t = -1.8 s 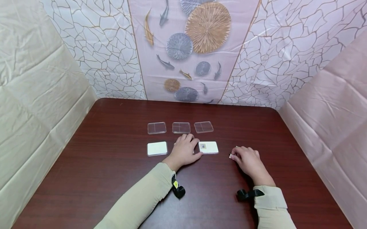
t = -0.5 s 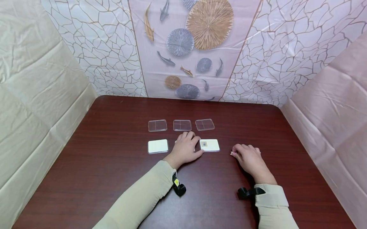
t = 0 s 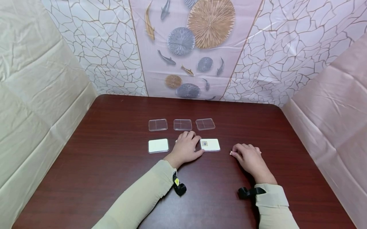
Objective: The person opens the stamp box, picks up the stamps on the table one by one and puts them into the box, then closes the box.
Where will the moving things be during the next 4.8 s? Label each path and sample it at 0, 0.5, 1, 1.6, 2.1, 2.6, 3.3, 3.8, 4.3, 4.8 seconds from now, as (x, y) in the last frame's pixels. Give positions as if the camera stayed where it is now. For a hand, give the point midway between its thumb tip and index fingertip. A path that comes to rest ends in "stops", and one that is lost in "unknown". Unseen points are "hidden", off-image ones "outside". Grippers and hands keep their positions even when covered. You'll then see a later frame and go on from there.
beige stamp with dark picture: (232, 153) (228, 151) (226, 144) (218, 141) (214, 143) stops
left hand: (205, 144) (205, 144) (205, 144) (206, 144) (205, 144) (205, 144) (201, 145) (196, 145) stops
right hand: (235, 153) (233, 149) (230, 142) (222, 139) (218, 141) (219, 139) (231, 136) (245, 135) (250, 139) (252, 140)

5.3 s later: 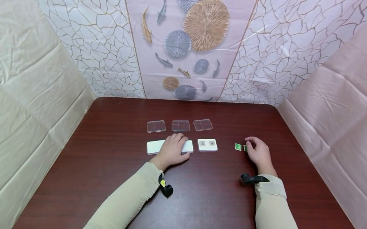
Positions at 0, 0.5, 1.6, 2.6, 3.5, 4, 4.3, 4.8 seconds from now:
green stamp: (245, 148) (244, 149) (245, 148) (235, 144) (228, 141) (216, 138) (208, 140) (196, 144)
right hand: (250, 141) (248, 143) (240, 144) (236, 143) (232, 138) (221, 137) (213, 139) (201, 141)

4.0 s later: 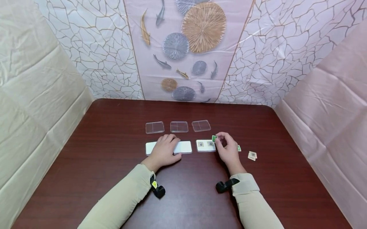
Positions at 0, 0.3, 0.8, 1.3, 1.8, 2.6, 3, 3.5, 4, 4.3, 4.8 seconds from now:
green stamp: (214, 139) (206, 140) (195, 144) (188, 145) (184, 146) (182, 147) stops
right hand: (219, 137) (211, 139) (200, 142) (192, 143) (189, 144) stops

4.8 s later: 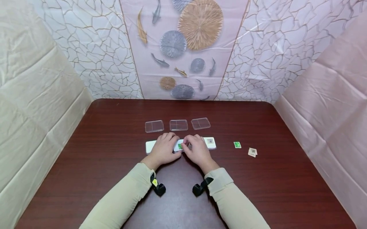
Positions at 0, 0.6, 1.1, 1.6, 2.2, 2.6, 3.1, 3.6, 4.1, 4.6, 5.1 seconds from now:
green stamp: (237, 145) (237, 145) (237, 145) (237, 144) (236, 144) (236, 143) (236, 142) (235, 142) (234, 141) (220, 138) (203, 142)
right hand: (187, 143) (210, 137) (234, 138) (238, 141) (238, 142) (237, 142) (238, 142) (238, 141) (238, 140) (225, 135) (206, 140)

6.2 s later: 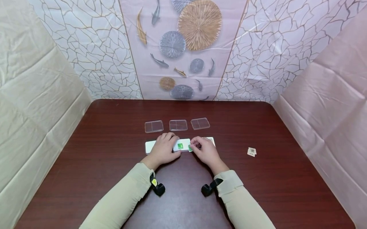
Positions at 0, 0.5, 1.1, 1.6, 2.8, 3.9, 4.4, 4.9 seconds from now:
right hand: (195, 145) (193, 144) (191, 143) (192, 143) (191, 142) (203, 141) stops

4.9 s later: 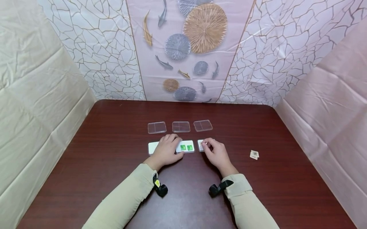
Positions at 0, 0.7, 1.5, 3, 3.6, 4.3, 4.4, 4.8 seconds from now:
beige stamp with dark picture: (255, 154) (255, 154) (255, 154) (255, 153) (255, 153) (252, 143) (243, 142) (209, 137)
left hand: (186, 145) (186, 145) (177, 145) (164, 146) (163, 146) (162, 146) (161, 146) (157, 148)
right hand: (206, 143) (213, 140) (235, 144) (256, 151) (257, 152) (256, 142) (248, 140) (214, 135)

